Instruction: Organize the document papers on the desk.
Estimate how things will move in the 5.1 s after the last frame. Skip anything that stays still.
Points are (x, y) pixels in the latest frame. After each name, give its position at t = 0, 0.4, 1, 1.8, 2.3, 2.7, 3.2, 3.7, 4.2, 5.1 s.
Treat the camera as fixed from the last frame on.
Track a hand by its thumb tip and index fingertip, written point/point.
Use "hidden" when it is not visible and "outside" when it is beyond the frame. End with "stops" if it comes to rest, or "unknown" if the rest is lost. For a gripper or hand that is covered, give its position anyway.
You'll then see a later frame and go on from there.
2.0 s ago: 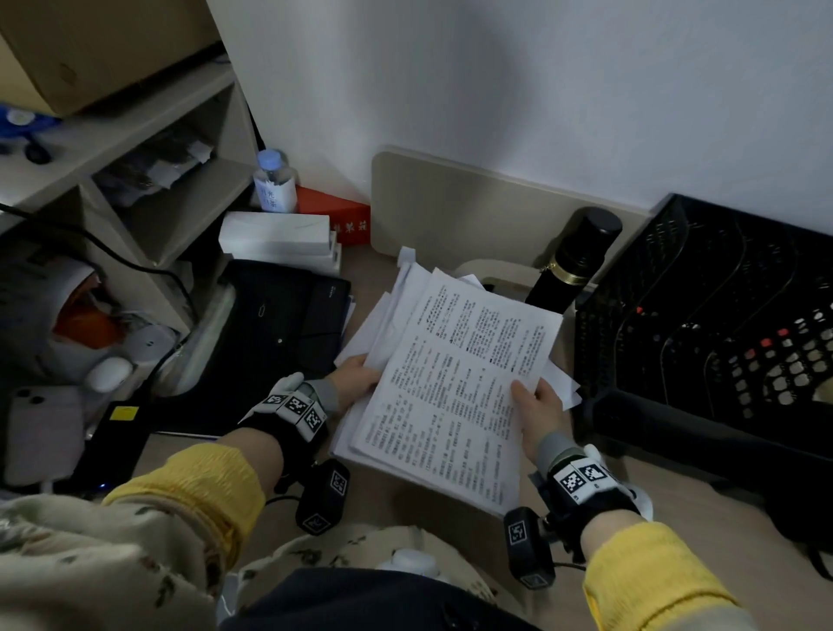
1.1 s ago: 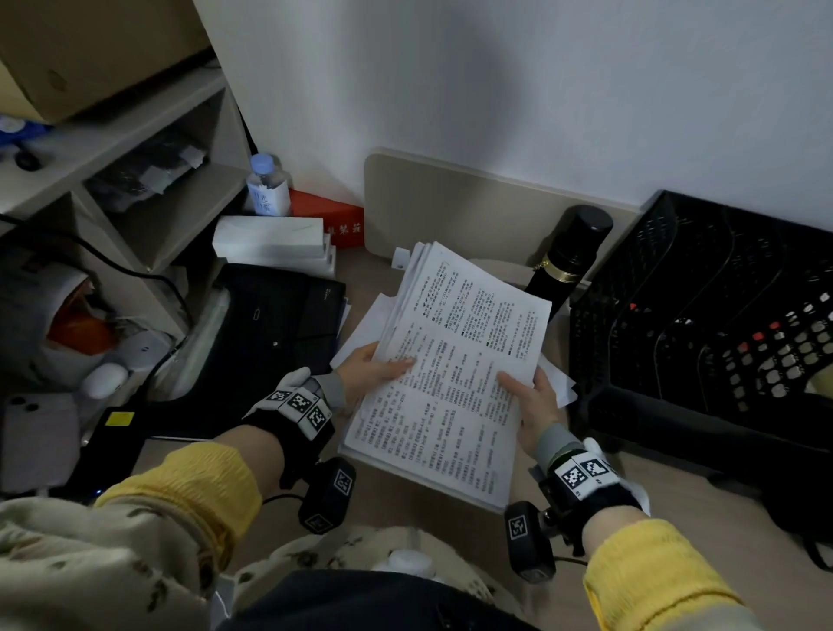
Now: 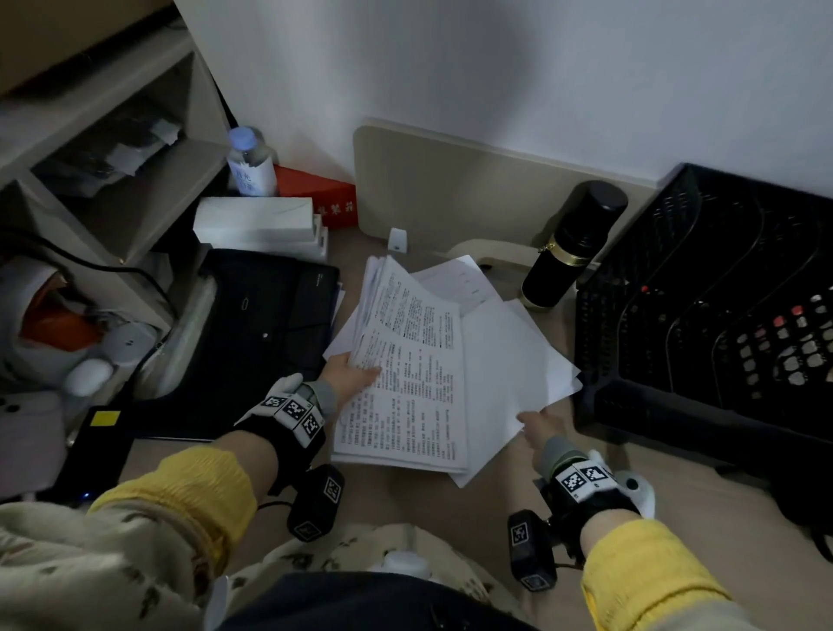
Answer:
stack of printed papers: (406, 375) (402, 377) (399, 365) (388, 285) (385, 327) (391, 323) (446, 393) (461, 329) (440, 332) (400, 377)
yellow-highlighted text sheet: (505, 371) (508, 368) (534, 322) (441, 382) (477, 390) (463, 404) (452, 410) (465, 345) (444, 335) hidden
pink and green highlighted sheets: hidden hidden (453, 436) (453, 436) (453, 436) (453, 436) (453, 436) (453, 436) (453, 436) (506, 357)
left hand: (381, 367)/(373, 362) (376, 370)/(367, 365) (375, 367)/(366, 356) (372, 359)/(381, 365) (386, 366)/(377, 359) (398, 379)/(398, 368) (404, 360)/(402, 365) (420, 351)/(417, 339) (407, 360)/(399, 336) (378, 372)/(368, 369)
right hand: (515, 418)/(527, 417) (505, 414)/(507, 423) (543, 373)/(535, 398) (524, 383)/(537, 360) (530, 390)/(531, 385) (518, 383)/(515, 378) (504, 376)/(514, 357) (512, 342)/(525, 324) (470, 370)/(473, 352) (510, 387)/(514, 387)

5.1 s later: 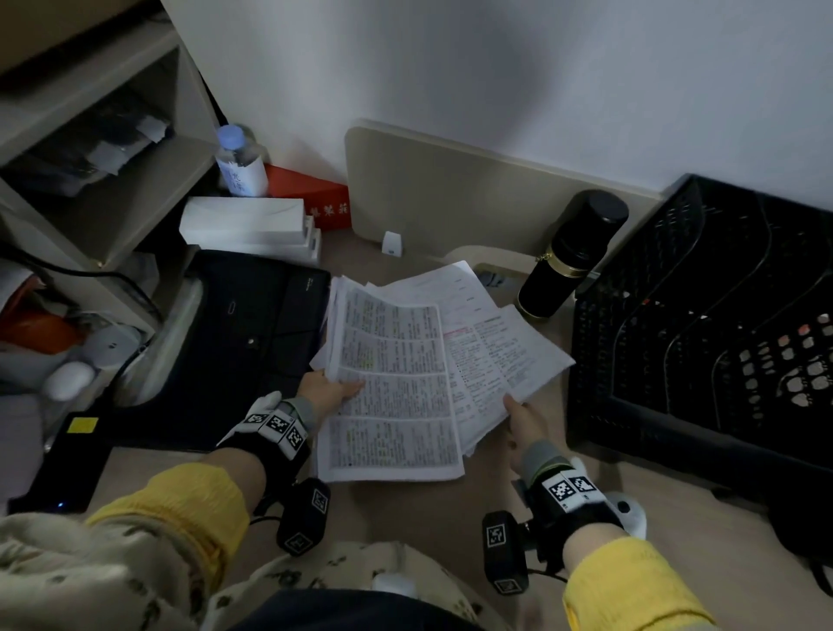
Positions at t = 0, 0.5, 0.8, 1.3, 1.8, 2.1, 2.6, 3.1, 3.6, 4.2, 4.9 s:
stack of printed papers: (388, 388) (388, 387) (386, 393) (375, 394) (366, 321) (431, 398) (457, 349) (430, 362) (428, 355) (427, 355) (377, 380)
pink and green highlighted sheets: (497, 371) (521, 364) (531, 378) (560, 343) (439, 394) (444, 394) (463, 360) (428, 373) (426, 367) (422, 367) hidden
left hand: (365, 383)/(355, 378) (367, 383)/(356, 373) (367, 387)/(357, 377) (354, 386)/(346, 378) (373, 388)/(377, 377) (387, 370)/(385, 371) (405, 370)/(407, 354) (386, 383)/(384, 358) (397, 379)/(390, 353) (397, 380)/(390, 362) (358, 373)/(353, 364)
right hand: (501, 401)/(506, 400) (532, 397)/(528, 393) (571, 387)/(564, 371) (616, 371)/(631, 362) (514, 378)/(509, 368) (493, 389)/(510, 370) (504, 367)/(531, 341) (466, 391)/(476, 376) (458, 391)/(467, 368) (461, 385)/(473, 368) (472, 404)/(491, 388)

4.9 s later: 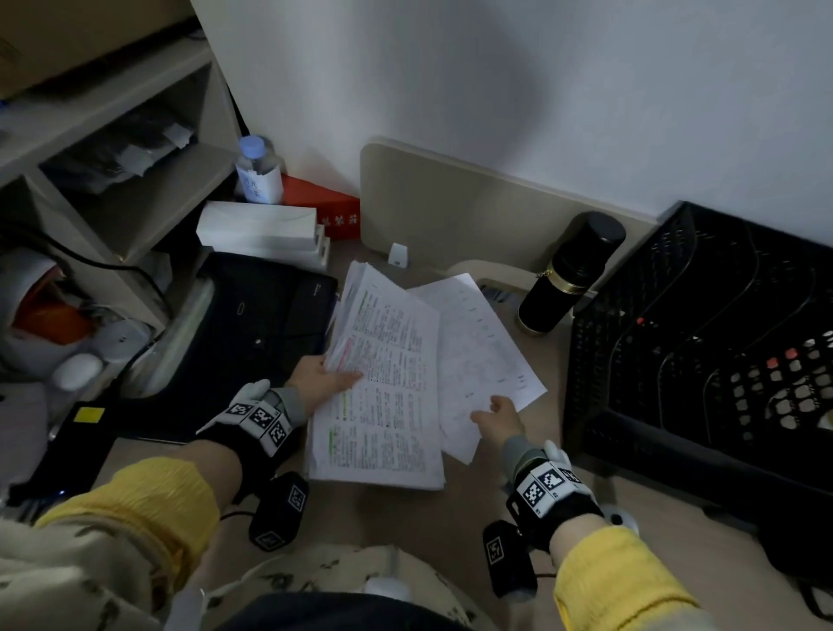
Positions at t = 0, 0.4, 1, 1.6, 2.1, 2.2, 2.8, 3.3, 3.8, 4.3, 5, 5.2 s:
stack of printed papers: (380, 384) (379, 394) (378, 396) (382, 398) (383, 402) (383, 401) (380, 429) (364, 437) (374, 428) (370, 428) (339, 444) (358, 356)
sheets with faint handwritten tables: (475, 354) (475, 354) (470, 348) (474, 344) (490, 348) (500, 346) (465, 337) (428, 385) (445, 359) (448, 359) (418, 390) (440, 409)
left hand: (362, 375)/(357, 367) (356, 382)/(344, 370) (353, 386)/(340, 380) (357, 388)/(344, 375) (360, 390)/(350, 378) (361, 389)/(351, 379) (362, 382)/(345, 381) (361, 392)/(348, 380) (357, 389)/(346, 382) (357, 392)/(348, 388) (332, 391)/(345, 390) (360, 386)/(355, 379)
right hand: (471, 412)/(490, 397) (480, 420)/(504, 418) (489, 406)/(494, 398) (486, 390)/(511, 384) (521, 402)/(522, 398) (536, 405)/(535, 401) (534, 413)/(532, 396) (472, 432)/(478, 433) (511, 394)/(508, 392) (466, 407)/(464, 408) (490, 405)/(483, 398) (519, 396)/(506, 395)

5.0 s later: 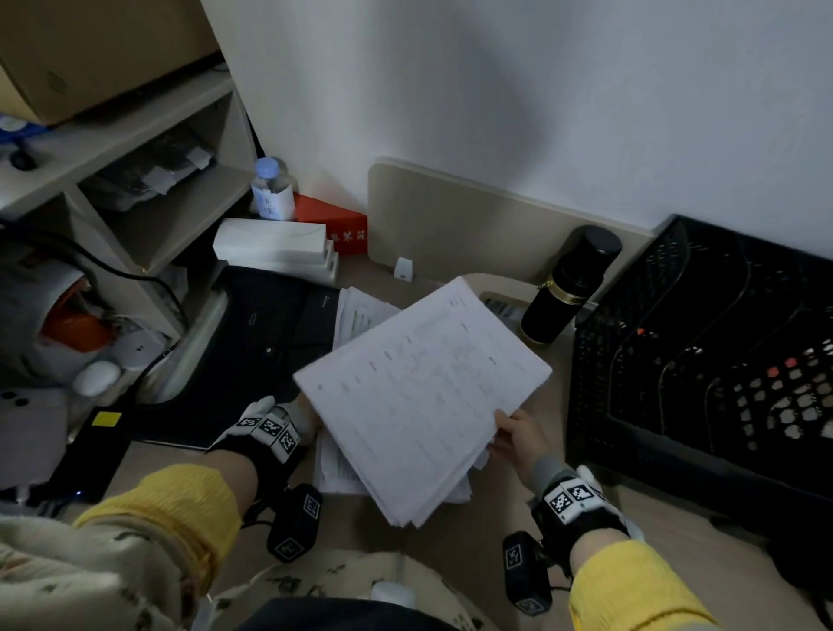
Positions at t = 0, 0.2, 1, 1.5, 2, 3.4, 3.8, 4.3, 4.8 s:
stack of printed papers: (345, 449) (365, 363) (438, 414) (451, 365) (440, 379) (390, 413) (386, 401) (394, 400) (359, 411)
sheets with faint handwritten tables: (423, 397) (444, 415) (442, 414) (451, 365) (440, 383) hidden hidden hidden hidden
grid form sheets with dark header: hidden hidden hidden hidden hidden (472, 375) (487, 375) (477, 320) (428, 399)
left hand: (339, 397)/(351, 396) (366, 392)/(361, 386) (372, 341)/(404, 367) (412, 375)/(404, 351) (407, 407)/(403, 379) (368, 404)/(359, 389) (366, 398)/(360, 386) stops
right hand: (494, 412)/(486, 405) (522, 403)/(509, 403) (501, 391)/(509, 375) (497, 375)/(510, 356) (470, 407)/(476, 392) (471, 423)/(473, 430) (516, 420)/(517, 420) (511, 404)/(508, 393) (486, 452)/(480, 429)

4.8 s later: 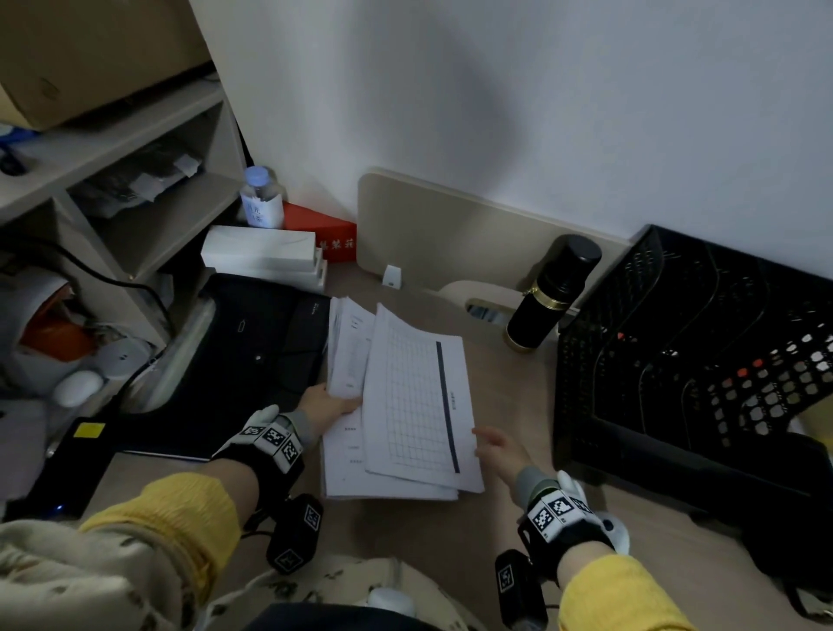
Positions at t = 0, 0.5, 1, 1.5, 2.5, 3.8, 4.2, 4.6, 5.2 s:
stack of printed papers: (351, 416) (357, 447) (369, 420) (370, 419) (373, 415) (434, 397) (465, 352) (447, 366) (446, 363)
grid form sheets with dark header: (419, 403) (421, 400) (453, 384) (462, 396) (428, 405) (442, 402) (469, 360) (447, 373) (446, 368)
left hand: (363, 403)/(353, 392) (369, 399)/(354, 390) (369, 394)/(363, 389) (368, 395)/(363, 392) (380, 388)/(374, 392) (407, 373)/(398, 366) (410, 367)/(406, 347) (410, 372)/(399, 350) (413, 383)/(404, 351)
right hand: (477, 454)/(471, 432) (465, 452)/(460, 453) (424, 436)/(424, 445) (467, 464)/(477, 417) (407, 395)/(406, 411) (487, 399)/(507, 385) (486, 387)/(503, 367) (477, 394)/(490, 376) (458, 399)/(473, 385)

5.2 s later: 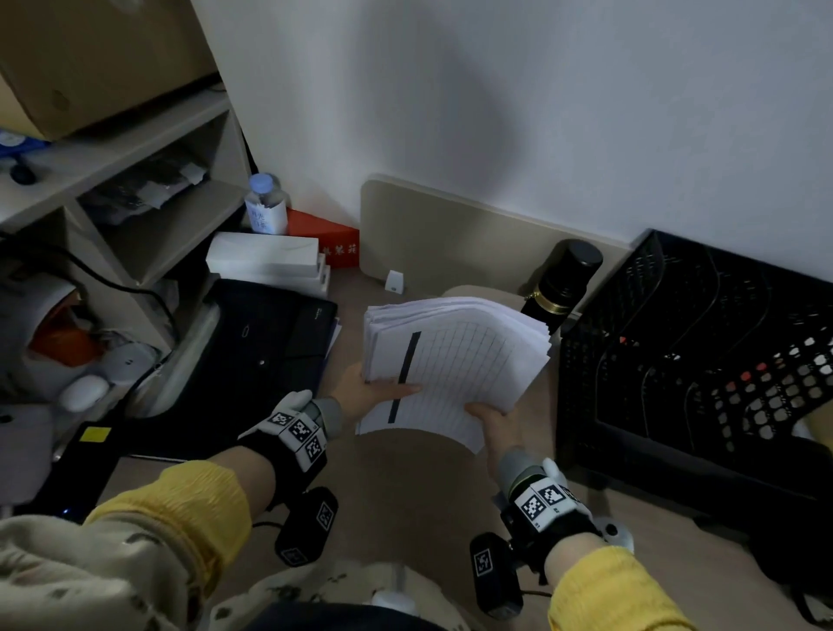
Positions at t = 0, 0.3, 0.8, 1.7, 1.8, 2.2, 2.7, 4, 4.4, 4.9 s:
stack of printed papers: (449, 367) (447, 370) (444, 364) (433, 417) (429, 418) (416, 410) (368, 405) (363, 398) (372, 370) (359, 373)
grid form sheets with dark header: (449, 372) (447, 375) (444, 369) (437, 417) (433, 418) (423, 410) (450, 392) (453, 403) (507, 389) (455, 355)
left hand: (416, 387)/(407, 355) (412, 394)/(401, 366) (410, 389)/(397, 368) (376, 379)/(382, 384) (373, 382)/(379, 387) (358, 377)/(368, 381) (345, 370)/(358, 377) (335, 363)/(348, 369) (309, 338)/(321, 349) (299, 342)/(313, 352)
right hand: (461, 404)/(476, 389) (464, 403)/(478, 387) (459, 410)/(472, 401) (474, 436)/(477, 430) (479, 436)/(479, 423) (474, 427)/(480, 421) (501, 424)/(503, 418) (503, 429)/(505, 428) (539, 435)/(551, 419) (462, 394)/(469, 379)

